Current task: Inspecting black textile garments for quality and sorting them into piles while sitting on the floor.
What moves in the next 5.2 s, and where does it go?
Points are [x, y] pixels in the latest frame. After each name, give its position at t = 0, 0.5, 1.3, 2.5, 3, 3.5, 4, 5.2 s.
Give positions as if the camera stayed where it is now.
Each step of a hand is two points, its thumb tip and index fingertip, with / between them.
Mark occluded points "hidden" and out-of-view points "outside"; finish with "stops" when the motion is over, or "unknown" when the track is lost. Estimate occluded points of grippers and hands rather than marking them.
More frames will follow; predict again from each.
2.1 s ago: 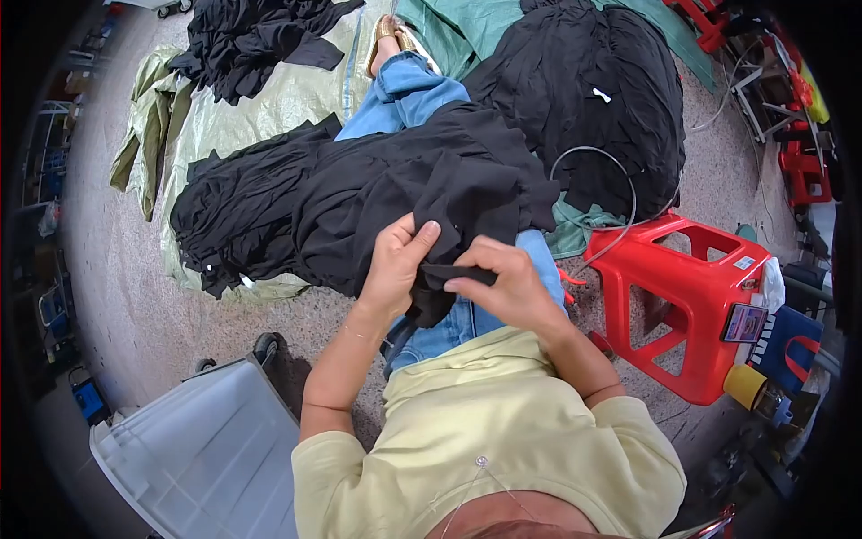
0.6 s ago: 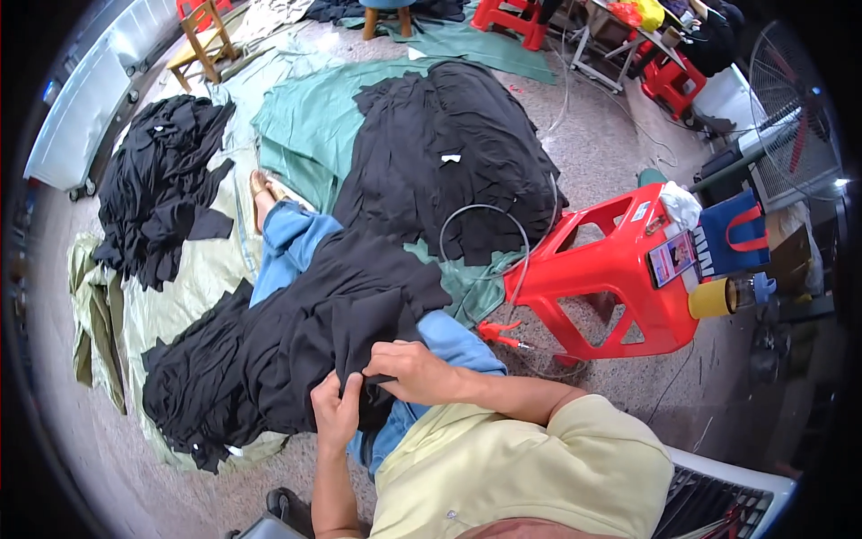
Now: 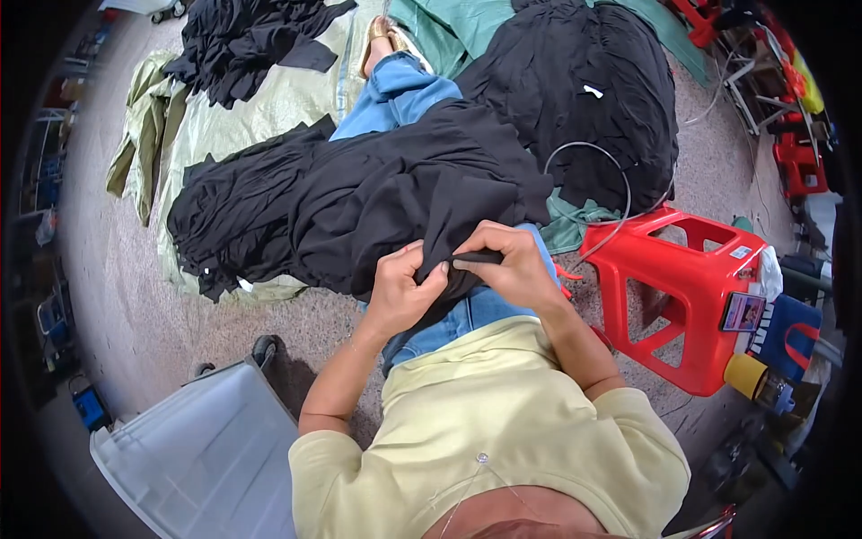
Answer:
black garment: [424, 216] [417, 211] [628, 372] hidden hidden hidden hidden hidden
black garment: hidden hidden [396, 193] [396, 193] [423, 178] [443, 101] [294, 71] [405, 193]
left hand: [445, 267]/[446, 258] [441, 246]/[444, 239] [441, 391]/[470, 331] [401, 233]/[399, 224] [353, 170]/[321, 145] [389, 218]/[373, 145] [128, 259]/[90, 235] [462, 152]/[454, 148]
right hand: [460, 264]/[461, 256] [452, 252]/[457, 256] [717, 267]/[713, 233] [528, 180]/[533, 166] [490, 114]/[504, 108] outside unknown

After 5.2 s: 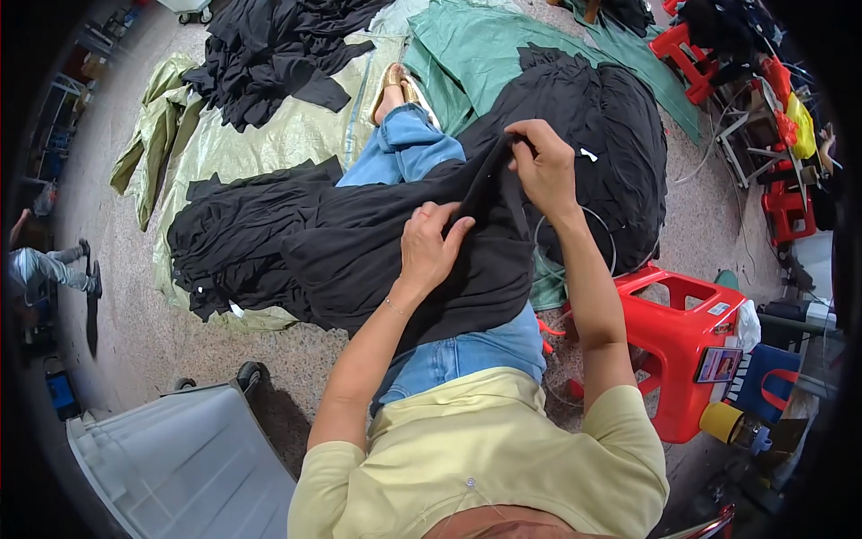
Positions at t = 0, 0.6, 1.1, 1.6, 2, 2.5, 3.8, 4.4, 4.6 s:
black garment: [411, 256] [356, 269] [346, 281] [348, 282] [349, 281] [361, 276] stops
left hand: [462, 215]/[454, 209] [447, 220]/[447, 231] [446, 283]/[445, 289] [448, 291]/[444, 290] [448, 298]/[448, 292] [451, 296]/[450, 295] [448, 273]/[442, 275] [441, 289]/[443, 296] [444, 295]/[442, 301]
right hand: [516, 145]/[511, 135] [464, 265]/[473, 256] [463, 289]/[459, 286] [462, 295]/[457, 290] [461, 292]/[461, 288] [460, 284]/[459, 284] [452, 309]/[454, 304] [458, 303]/[455, 296] [460, 303]/[455, 297]

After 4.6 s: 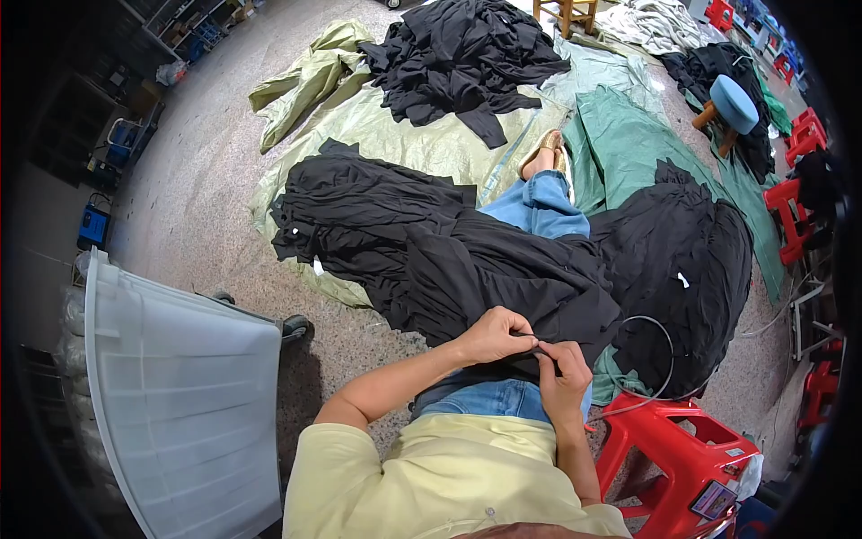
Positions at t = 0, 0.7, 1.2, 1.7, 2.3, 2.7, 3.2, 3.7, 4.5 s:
black garment: [501, 283] [501, 285] [499, 288] [516, 296] [513, 301] [514, 300] [514, 301] [518, 299] [530, 297]
left hand: [534, 341]/[528, 346] [534, 344]/[525, 352] [529, 347]/[523, 347] [523, 358]/[523, 352] [518, 359]/[518, 357] [516, 348]/[519, 348] [513, 335]/[513, 355] [538, 333]/[542, 336] [524, 332]/[521, 335]
right hand: [544, 354]/[545, 346] [539, 358]/[542, 350] [538, 357]/[540, 349] [534, 358]/[537, 352] [531, 359]/[531, 355] [529, 354]/[529, 356] [528, 361]/[534, 358] [522, 372]/[535, 367] [527, 356]/[527, 351]

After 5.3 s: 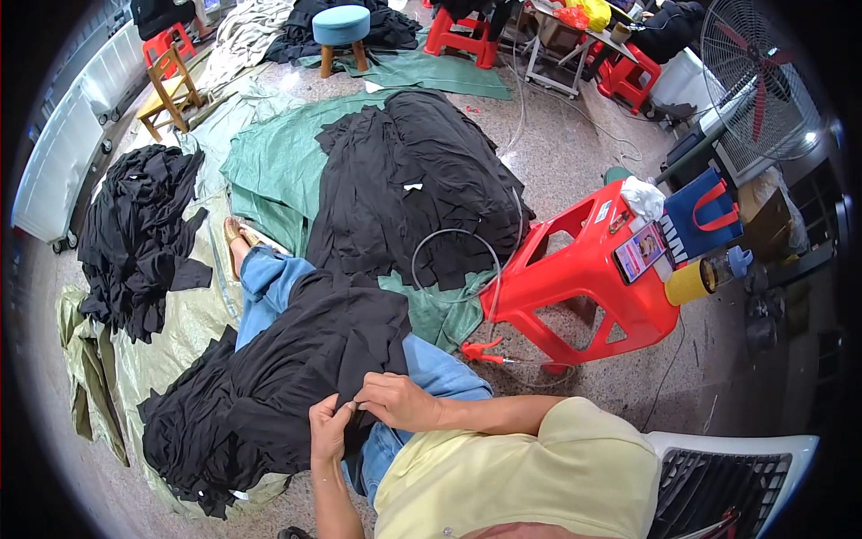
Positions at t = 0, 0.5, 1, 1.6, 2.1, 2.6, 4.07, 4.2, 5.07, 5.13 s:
black garment: [317, 364] [319, 366] [316, 379] [307, 381] [528, 406] hidden hidden hidden hidden hidden
black garment: hidden hidden hidden hidden [271, 387] [271, 387] [331, 359] [324, 368] [133, 330] [177, 373]
left hand: [354, 404]/[359, 402] [361, 409]/[362, 415] [368, 411]/[366, 415] [359, 394]/[363, 400] [418, 483]/[415, 442] [82, 274]/[53, 265] [317, 400]/[298, 365] [274, 417]/[263, 397] unknown
right hand: [365, 406]/[363, 399] [373, 409]/[371, 403] [377, 406]/[376, 402] [370, 397]/[357, 370] [536, 237]/[520, 209] [170, 211]/[144, 175] [422, 289]/[418, 288] [428, 252]/[423, 254] [298, 14]/outside [318, 151]/[306, 117]

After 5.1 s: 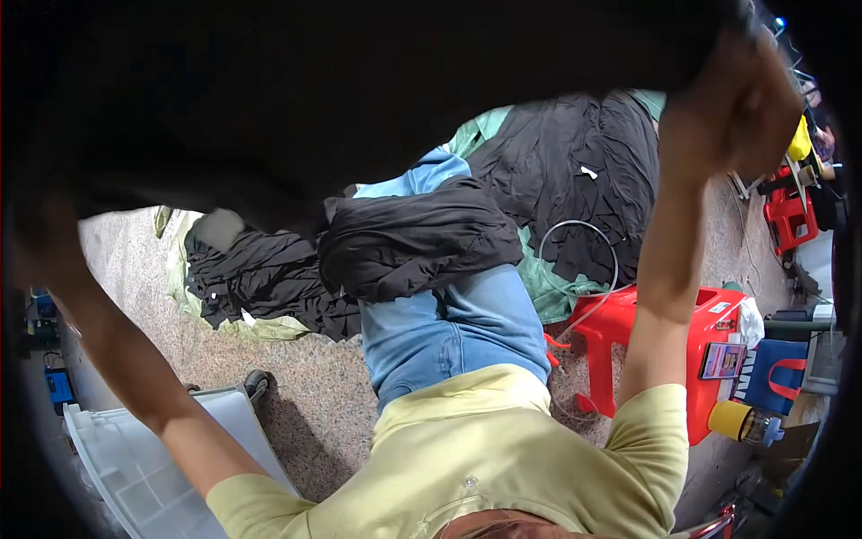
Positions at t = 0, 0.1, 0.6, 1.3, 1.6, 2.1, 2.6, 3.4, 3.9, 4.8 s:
black garment: [364, 88] [379, 157] [399, 234] [418, 253] [422, 249] [416, 250] [415, 250] [413, 250] [407, 251] [432, 247]
right hand: [693, 11]/outside [678, 105]/[702, 86] [551, 121]/[556, 120] [477, 271]/[480, 272] [501, 254]/[504, 251] [500, 217]/[499, 211] [488, 197]/[493, 186] [439, 263]/[447, 258] [446, 293]/[446, 284] [450, 297]/[449, 287]

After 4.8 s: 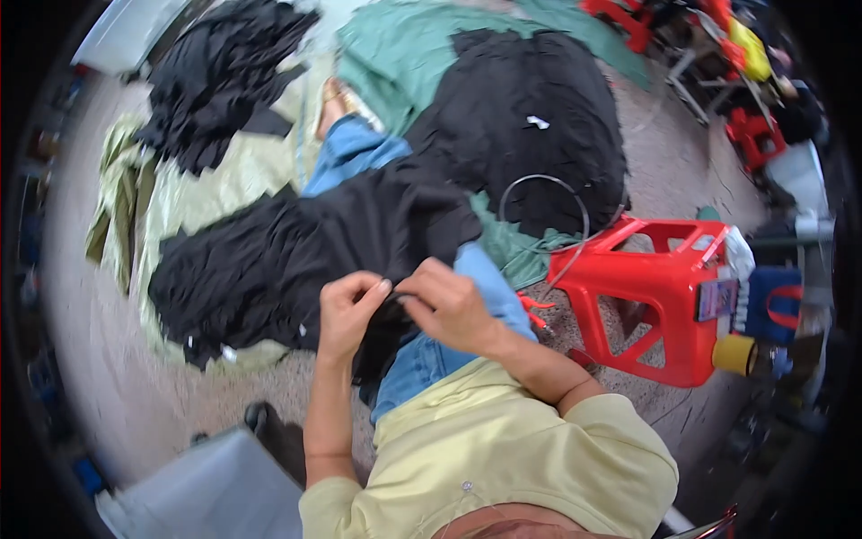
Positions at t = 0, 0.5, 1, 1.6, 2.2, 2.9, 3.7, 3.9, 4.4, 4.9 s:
black garment: [377, 249] [386, 242] [384, 240] [368, 264] stops
left hand: [385, 284]/[385, 293] [387, 295]/[386, 304] [392, 308]/[390, 303] [406, 308]/[408, 308] [406, 292]/[383, 298] [395, 278]/[396, 286] [402, 299]/[406, 310] [404, 300]/[407, 312] [410, 316]/[400, 317] [408, 308]/[409, 314]
right hand: [410, 297]/[407, 288] [407, 309]/[407, 302] [407, 308]/[409, 299] [412, 293]/[413, 296] [399, 347]/[398, 338] [421, 311]/[418, 303] [423, 309]/[418, 300] [425, 309]/[418, 301] [424, 310]/[419, 302] [416, 300]/[416, 302]

